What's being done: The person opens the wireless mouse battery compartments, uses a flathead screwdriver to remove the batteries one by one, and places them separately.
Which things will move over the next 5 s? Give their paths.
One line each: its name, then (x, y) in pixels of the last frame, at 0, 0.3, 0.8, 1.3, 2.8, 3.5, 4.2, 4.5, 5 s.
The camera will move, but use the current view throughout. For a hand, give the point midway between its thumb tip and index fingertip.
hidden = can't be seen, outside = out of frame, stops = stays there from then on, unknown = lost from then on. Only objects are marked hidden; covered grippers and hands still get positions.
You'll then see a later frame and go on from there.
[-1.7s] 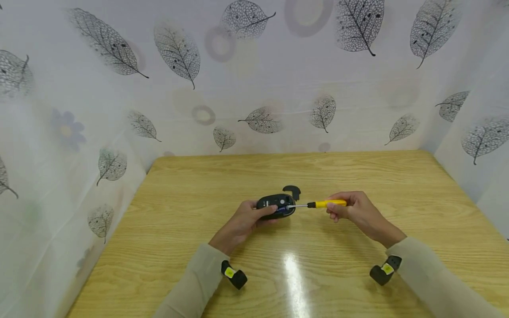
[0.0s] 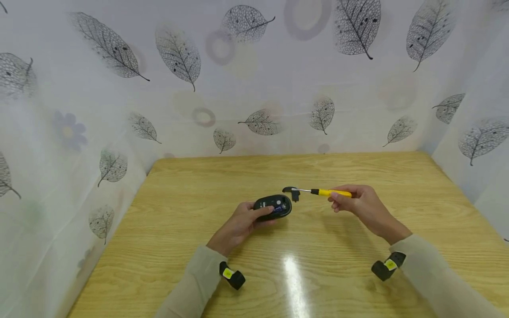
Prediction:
yellow-handled screwdriver: (323, 192) (329, 192) (336, 190) (341, 192) (342, 208) (342, 208) (342, 209) (343, 216) (343, 216)
right hand: (330, 195) (335, 192) (340, 196) (342, 199) (344, 216) (341, 218) (341, 218) (343, 216) (340, 203)

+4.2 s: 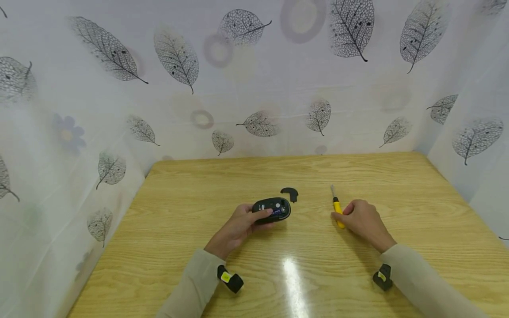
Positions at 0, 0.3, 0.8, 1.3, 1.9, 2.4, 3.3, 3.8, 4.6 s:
right hand: (338, 217) (341, 216) (338, 203) (321, 192) (305, 196) (292, 208) (288, 212) (288, 213) (290, 208)

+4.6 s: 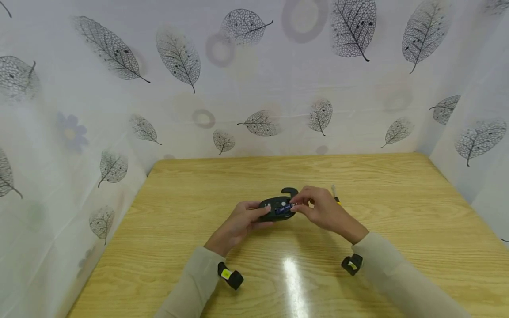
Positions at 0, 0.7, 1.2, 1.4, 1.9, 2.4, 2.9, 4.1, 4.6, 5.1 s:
black wireless mouse: (277, 208) (274, 210) (272, 211) (272, 211) (271, 215) (271, 219) stops
blue battery: (286, 208) (294, 199) (304, 193) (307, 192) (314, 191) (314, 195) stops
left hand: (271, 207) (266, 208) (265, 210) (265, 211) (263, 212) (263, 216) stops
right hand: (291, 208) (300, 198) (310, 193) (313, 192) (320, 192) (320, 194) (320, 195) stops

